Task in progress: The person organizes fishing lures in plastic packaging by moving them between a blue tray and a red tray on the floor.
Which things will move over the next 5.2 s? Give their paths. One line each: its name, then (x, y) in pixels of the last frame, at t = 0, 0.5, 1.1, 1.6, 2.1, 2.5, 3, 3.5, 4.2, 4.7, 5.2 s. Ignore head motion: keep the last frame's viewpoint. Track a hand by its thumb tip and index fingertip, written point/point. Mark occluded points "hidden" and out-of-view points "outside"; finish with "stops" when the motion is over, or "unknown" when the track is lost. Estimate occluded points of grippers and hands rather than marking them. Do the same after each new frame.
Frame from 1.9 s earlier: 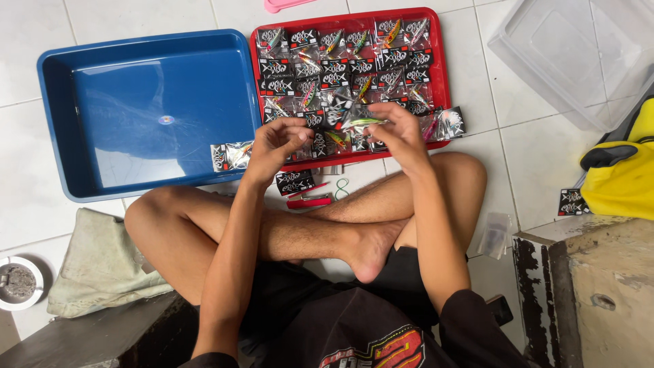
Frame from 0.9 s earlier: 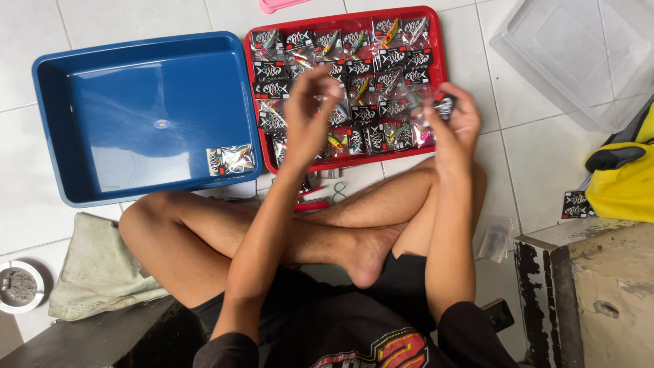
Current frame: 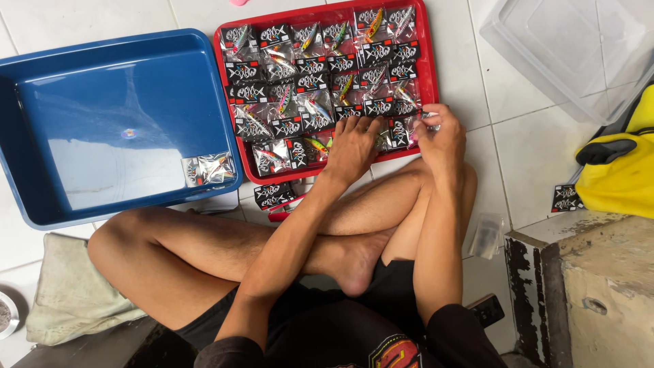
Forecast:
packaged green lure: (390, 134) (378, 135) stops
packaged yellow-orange lure: (211, 169) (211, 169) (211, 169) (211, 169) (211, 169) (211, 169) (223, 161) (205, 167) (360, 142) (335, 147) (330, 149)
left hand: (372, 153)/(380, 121) (380, 158)/(383, 123) (350, 269)/(352, 230) (218, 311)/(203, 302) (153, 357)/outside (192, 202)/(158, 191) (232, 166)/(197, 150) (194, 168)/(189, 153) (231, 143)/(211, 131) (225, 158)/(185, 141) (208, 153)/(207, 146)
right hand: (420, 123)/(424, 109) (423, 113)/(424, 102) (385, 117)/(379, 140) (218, 258)/(213, 246) (171, 298)/(186, 279) (216, 246)/(216, 228) (234, 244)/(230, 238) (278, 204)/(271, 197) (363, 148)/(371, 130) (340, 153)/(351, 137) (325, 175)/(327, 165)

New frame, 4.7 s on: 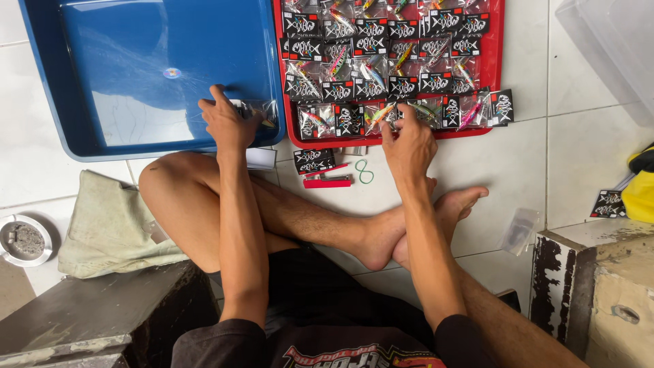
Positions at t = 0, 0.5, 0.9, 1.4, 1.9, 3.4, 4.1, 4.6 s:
packaged lime lure with orange belly: (255, 112) (258, 119) (335, 161) (355, 162) (369, 138) (375, 118) stops
left hand: (261, 116)/(224, 92) (252, 106)/(251, 98) (348, 149)/(352, 120) (357, 157)/(358, 141) (359, 156)/(349, 126) (334, 129)/(322, 113) (333, 128)/(324, 116) (334, 130)/(327, 117)
right hand: (384, 124)/(398, 108) (366, 145)/(370, 135) (333, 180)/(345, 125) (361, 156)/(378, 120) (378, 141)/(387, 119) (401, 128)/(396, 118) (403, 119)/(405, 112) (403, 114)/(406, 105)

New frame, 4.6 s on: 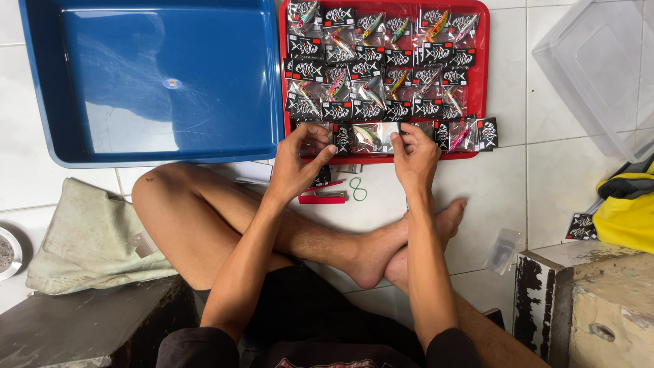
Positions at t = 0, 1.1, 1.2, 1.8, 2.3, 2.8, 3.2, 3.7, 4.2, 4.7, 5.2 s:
packaged yellow-green lure: hidden outside outside outside (404, 133) (379, 139) (378, 137) (376, 138) (379, 140) (384, 136) (382, 132)
left hand: (335, 147)/(328, 135) (266, 112)/(258, 110) (260, 103)/(253, 105) (264, 88)/(257, 88) (349, 156)/(343, 145) (351, 159)/(349, 145) (357, 162)/(354, 148) (357, 161)/(352, 149) (359, 155)/(357, 139) (360, 151)/(360, 142) (370, 155)/(367, 143)
right hand: (397, 135)/(400, 127) outside outside outside (416, 124)/(405, 118) (387, 131)/(388, 116) (391, 135)/(390, 121) (384, 149)/(388, 140) (384, 151)/(386, 139) (402, 134)/(399, 128) (402, 118)/(398, 116)

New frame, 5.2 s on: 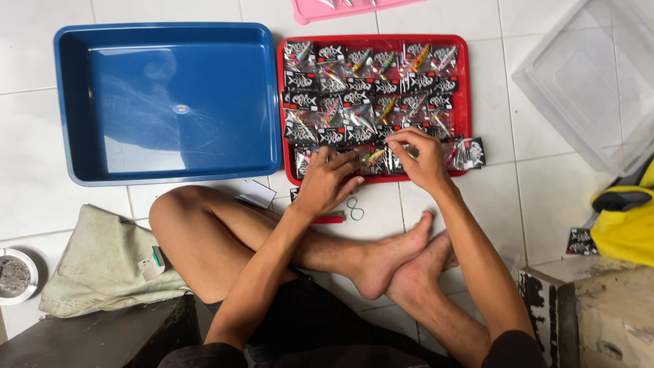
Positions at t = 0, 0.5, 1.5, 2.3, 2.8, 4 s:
packaged silver lure: hidden hidden outside (367, 50) (363, 44) hidden
packaged blue striped lure: hidden hidden hidden outside hidden (387, 60)
left hand: (362, 178)/(360, 167) (271, 79)/(271, 86) (263, 43)/(263, 51) (262, 44)/(260, 48) (262, 44)/(261, 51) (270, 53)/(267, 58)
right hand: (390, 143)/(386, 142) (412, 66)/(407, 67) outside (389, 75)/(407, 61) unknown

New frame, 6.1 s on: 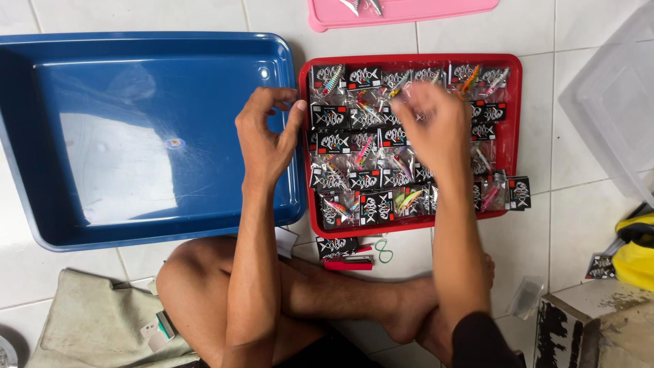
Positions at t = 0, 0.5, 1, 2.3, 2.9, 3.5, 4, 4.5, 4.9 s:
packaged dark silver lure: (375, 6) (389, 5) (401, 5) (460, 140) hidden hidden hidden hidden hidden
packaged teal striped lure: hidden hidden hidden hidden hidden outside outside (467, 121) (434, 138)

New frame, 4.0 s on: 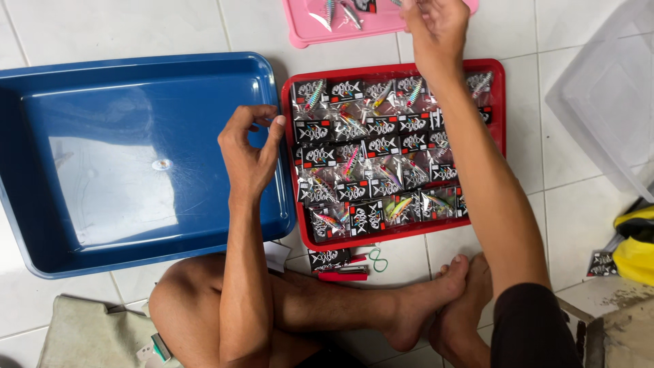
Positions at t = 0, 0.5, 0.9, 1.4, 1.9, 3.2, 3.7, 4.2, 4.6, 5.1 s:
packaged teal striped lure: (407, 5) (447, 130) (418, 147) (417, 148) (416, 150) (416, 150) (416, 150) hidden hidden hidden
packaged pink-silver lure: hidden hidden hidden hidden hidden (487, 131) (466, 163) (421, 167) stops
right hand: (404, 1)/outside (466, 124)/(465, 101) (425, 144)/(429, 128) (421, 152)/(429, 134) (403, 78)/(410, 62) (495, 150)/(490, 131) (465, 178)/(465, 166) (429, 176)/(437, 163) (428, 175)/(436, 161) (379, 51)/(379, 40)

